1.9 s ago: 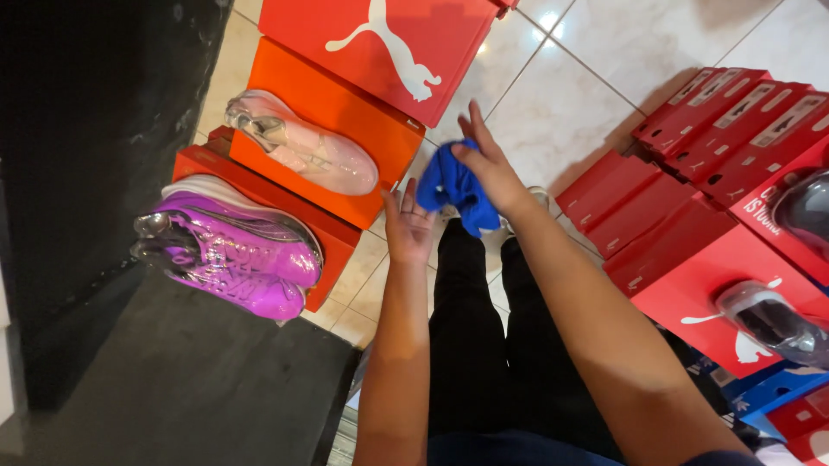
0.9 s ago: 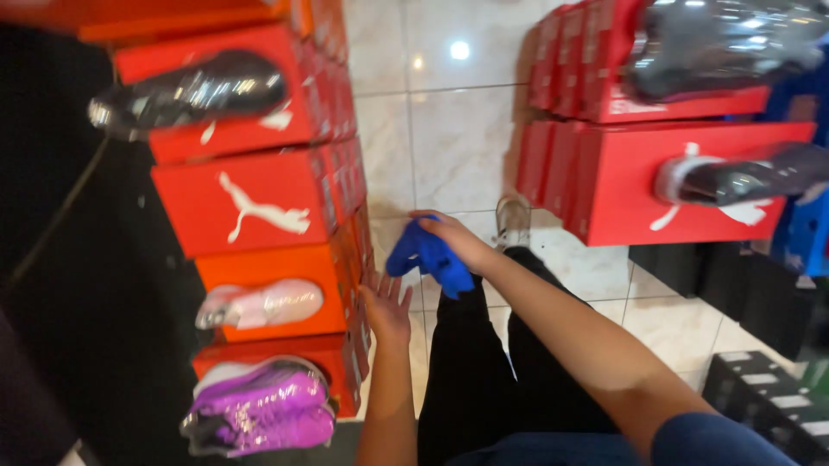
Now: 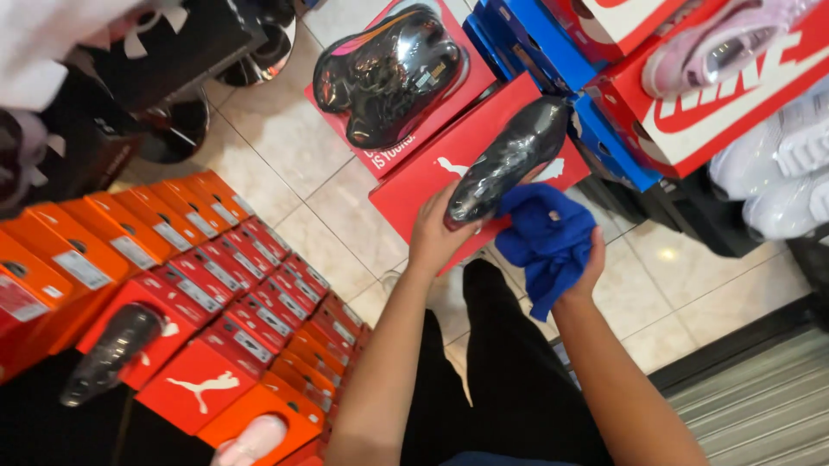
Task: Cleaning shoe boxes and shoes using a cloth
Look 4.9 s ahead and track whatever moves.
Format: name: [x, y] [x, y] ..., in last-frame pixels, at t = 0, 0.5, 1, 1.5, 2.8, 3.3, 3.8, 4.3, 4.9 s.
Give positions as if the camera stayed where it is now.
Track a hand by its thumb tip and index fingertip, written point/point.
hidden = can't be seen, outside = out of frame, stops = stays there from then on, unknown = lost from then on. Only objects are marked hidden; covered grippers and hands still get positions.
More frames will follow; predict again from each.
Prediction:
blue cloth: [547, 241] [521, 375] outside hidden hidden hidden hidden hidden hidden
plastic-wrapped black shoe with orange stripe: [509, 160] [458, 309] outside [587, 349] [454, 250] [503, 152] hidden hidden [378, 78]
left hand: [484, 227]/[460, 184] [415, 438]/[385, 371] outside outside/[608, 390] unknown
right hand: [600, 229]/[572, 207] [570, 353]/[531, 316] outside outside unknown

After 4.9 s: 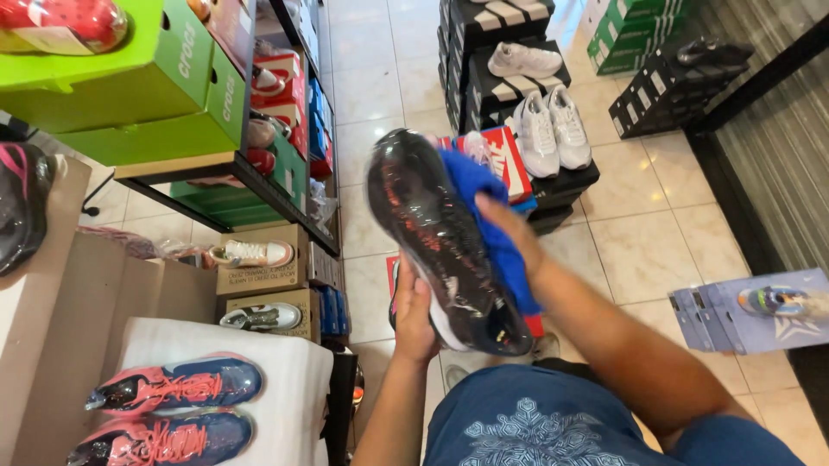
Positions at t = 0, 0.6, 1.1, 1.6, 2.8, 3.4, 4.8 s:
blue cloth: [492, 227] [538, 232] [505, 175] [562, 248] [521, 185] [501, 212] [491, 308]
plastic-wrapped black shoe with orange stripe: [443, 242] [470, 217] [466, 253] [497, 245] [491, 283] hidden [415, 270]
left hand: [424, 283]/[408, 243] [399, 320]/[413, 218] [471, 329]/[429, 245] [455, 336]/[449, 249] [467, 315]/[454, 265] [469, 299]/[446, 252] [425, 279]/[397, 279]
right hand: [482, 200]/[473, 175] [516, 274]/[533, 233] [491, 213]/[520, 144] [523, 287]/[510, 251] [552, 216]/[547, 188] [474, 319]/[469, 276] [490, 298]/[492, 286]

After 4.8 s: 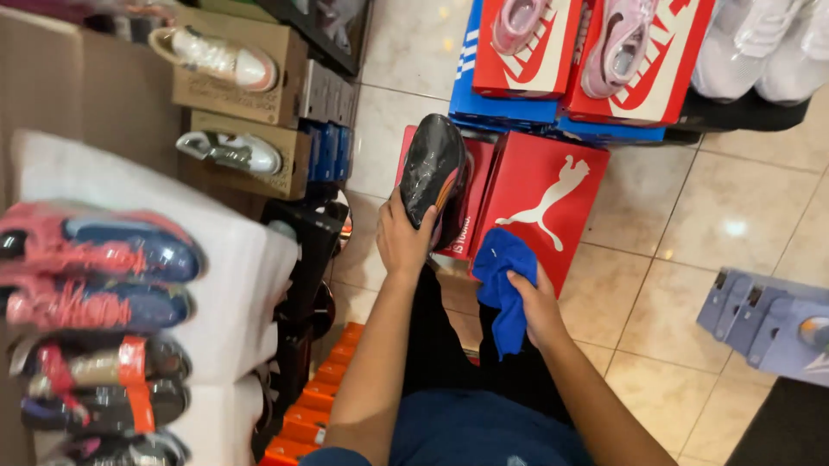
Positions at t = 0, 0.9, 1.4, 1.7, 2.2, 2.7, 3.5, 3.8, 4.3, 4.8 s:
blue cloth: [504, 282] [511, 234] [505, 230] [510, 229] [540, 203] [578, 182] [523, 174] [581, 189] [576, 178] [577, 183]
left hand: [435, 208]/[398, 189] [443, 198]/[407, 167] [457, 201]/[415, 164] [455, 194]/[422, 159] [497, 240]/[487, 211] [494, 243]/[487, 216] [488, 257]/[480, 231] stops
right hand: [508, 274]/[521, 250] [518, 233]/[532, 220] [508, 231]/[520, 219] [511, 235]/[530, 219] [510, 221]/[529, 190] [546, 188]/[574, 164] [509, 172]/[522, 155] [567, 161]/[582, 169] [557, 155]/[570, 166] [555, 156]/[569, 168]

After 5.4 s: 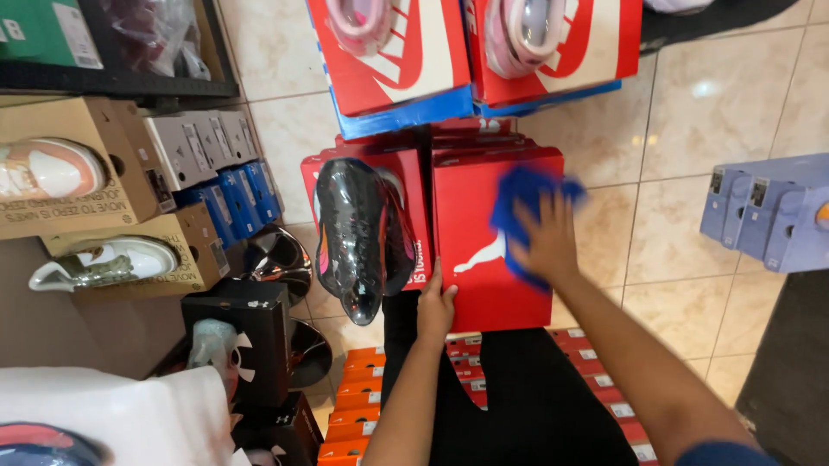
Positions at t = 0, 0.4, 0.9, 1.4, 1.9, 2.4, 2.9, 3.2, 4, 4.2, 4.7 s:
blue cloth: [531, 217] [501, 277] [487, 305] [492, 325] [512, 321] [546, 245] [540, 303] [547, 197] [468, 316] [497, 309] [544, 198]
left hand: [458, 288]/[441, 262] [452, 287]/[440, 262] [439, 282]/[431, 263] [440, 279]/[428, 257] [446, 284]/[432, 257] [465, 253]/[423, 235] [466, 255]/[425, 237] [475, 257]/[433, 237] [470, 253]/[426, 229] [473, 253]/[431, 229] [478, 252]/[434, 229]
right hand: [510, 240]/[514, 203] [475, 306]/[477, 269] [450, 320]/[473, 293] [522, 315]/[508, 319] [531, 317]/[528, 317] [555, 215]/[555, 209] [533, 299]/[544, 287] [536, 179]/[551, 161] [494, 325]/[482, 301] [497, 315]/[486, 297] [549, 170]/[567, 158]

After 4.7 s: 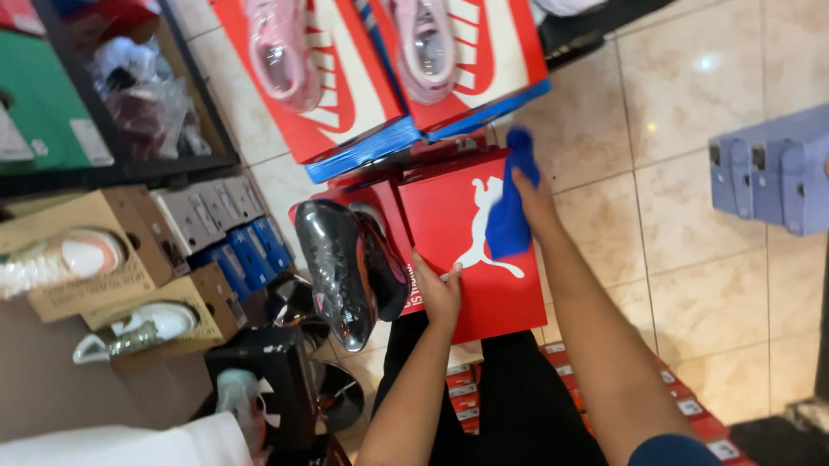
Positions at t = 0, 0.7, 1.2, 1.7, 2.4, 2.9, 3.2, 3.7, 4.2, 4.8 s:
blue cloth: [512, 201] [461, 276] [426, 207] [430, 219] [441, 250] [454, 318] [455, 270] [435, 258] [605, 210] [628, 209]
red Puma shoe box: [473, 246] [473, 246] [480, 244] [487, 244] [484, 245] [486, 239] [487, 239] [483, 247] [543, 247] [545, 246]
left hand: [461, 264]/[416, 249] [505, 321]/[495, 287] [415, 199]/[402, 201] [418, 207]/[408, 207] [416, 238]/[417, 242] [436, 314]/[437, 318] [430, 262]/[427, 262] [410, 248]/[415, 248] [629, 224]/[617, 185] [669, 237]/[668, 201]
right hand: [507, 174]/[527, 160] [519, 266]/[542, 238] [519, 262]/[532, 241] [509, 272]/[531, 238] [504, 270]/[524, 236] [499, 268]/[522, 235] [507, 268]/[523, 236] [513, 268]/[529, 232] [627, 356]/[665, 287] [649, 352]/[660, 280]

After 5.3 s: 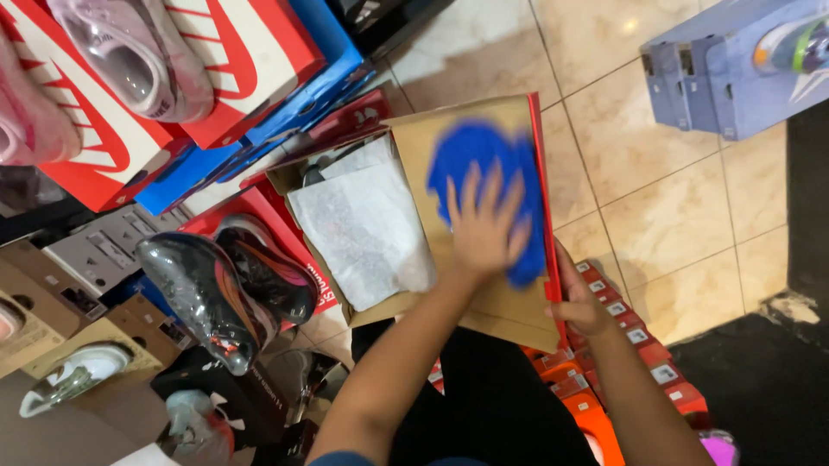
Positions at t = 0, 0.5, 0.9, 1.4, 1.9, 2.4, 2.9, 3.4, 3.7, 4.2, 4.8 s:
blue cloth: [490, 188] [480, 194] [437, 178] [450, 165] [431, 173] [235, 320] [321, 218] [311, 214] [362, 258] [633, 251] [638, 229]
red Puma shoe box: [418, 220] [422, 221] [419, 229] [423, 224] [424, 232] [364, 255] [386, 231] [392, 240] [446, 258] [706, 273] [685, 254]
left hand: [528, 215]/[527, 178] [525, 229]/[514, 186] [470, 188]/[434, 150] [485, 172]/[458, 133] [452, 180]/[434, 148] [252, 329]/[237, 320] [318, 229]/[312, 176] [342, 206]/[324, 174] [386, 239]/[365, 220] [675, 243]/[638, 210] [657, 220]/[640, 212]
right hand: [544, 318]/[550, 233] [547, 316]/[554, 235] [544, 327]/[549, 241] [549, 322]/[557, 237] [545, 332]/[560, 247] [360, 355]/[381, 301] [353, 305]/[343, 267] [445, 274]/[434, 273] [501, 310]/[495, 291] [770, 321]/[716, 316] [703, 287]/[696, 289]

